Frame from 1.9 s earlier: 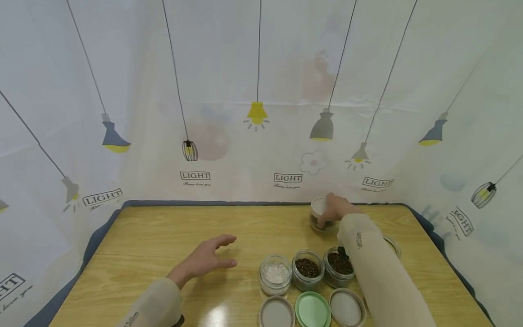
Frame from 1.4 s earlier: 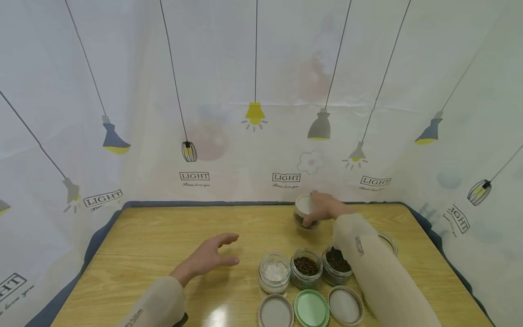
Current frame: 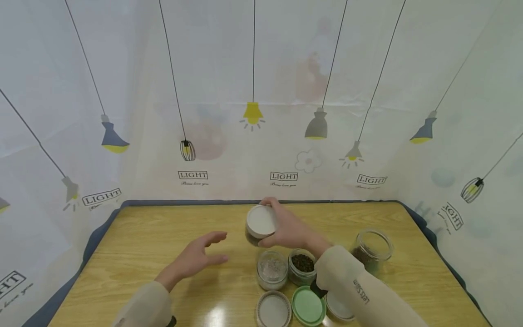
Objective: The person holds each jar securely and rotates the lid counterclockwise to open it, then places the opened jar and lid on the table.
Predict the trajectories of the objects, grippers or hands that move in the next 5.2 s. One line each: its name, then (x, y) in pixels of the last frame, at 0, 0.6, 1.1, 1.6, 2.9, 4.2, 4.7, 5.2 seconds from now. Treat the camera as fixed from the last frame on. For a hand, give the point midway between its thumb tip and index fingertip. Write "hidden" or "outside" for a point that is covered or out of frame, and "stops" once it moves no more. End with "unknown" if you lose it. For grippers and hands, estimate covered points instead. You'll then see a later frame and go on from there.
small glass jar of dark beans: (257, 234) (230, 258) (224, 279) (228, 280) (231, 283) (231, 282) stops
light gray jar lid: (261, 221) (233, 241) (222, 264) (225, 265) (225, 271) (227, 269) (229, 265) (230, 265)
left hand: (230, 240) (218, 235) (217, 229) (229, 253) (235, 268) (233, 266) (237, 262) (234, 261)
right hand: (260, 221) (235, 241) (224, 262) (223, 265) (227, 267) stops

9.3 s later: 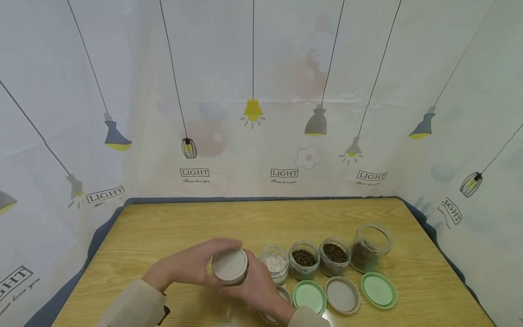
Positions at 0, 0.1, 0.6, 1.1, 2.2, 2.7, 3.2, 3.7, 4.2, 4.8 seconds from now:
small glass jar of dark beans: (233, 277) (232, 277) (233, 276) (233, 276) (231, 273) (228, 273) (229, 267) (233, 262) (236, 258) (236, 256)
light gray jar lid: (230, 263) (229, 263) (229, 262) (230, 261) (215, 253) (196, 250) (187, 256) (188, 274) (205, 299) (227, 308)
left hand: (235, 259) (236, 259) (238, 260) (238, 261) (225, 250) (207, 248) (199, 252) (201, 265) (211, 289) (231, 296)
right hand: (228, 265) (228, 264) (230, 263) (230, 264) (229, 266) (227, 267) (230, 261) (233, 255) (237, 252) (239, 249)

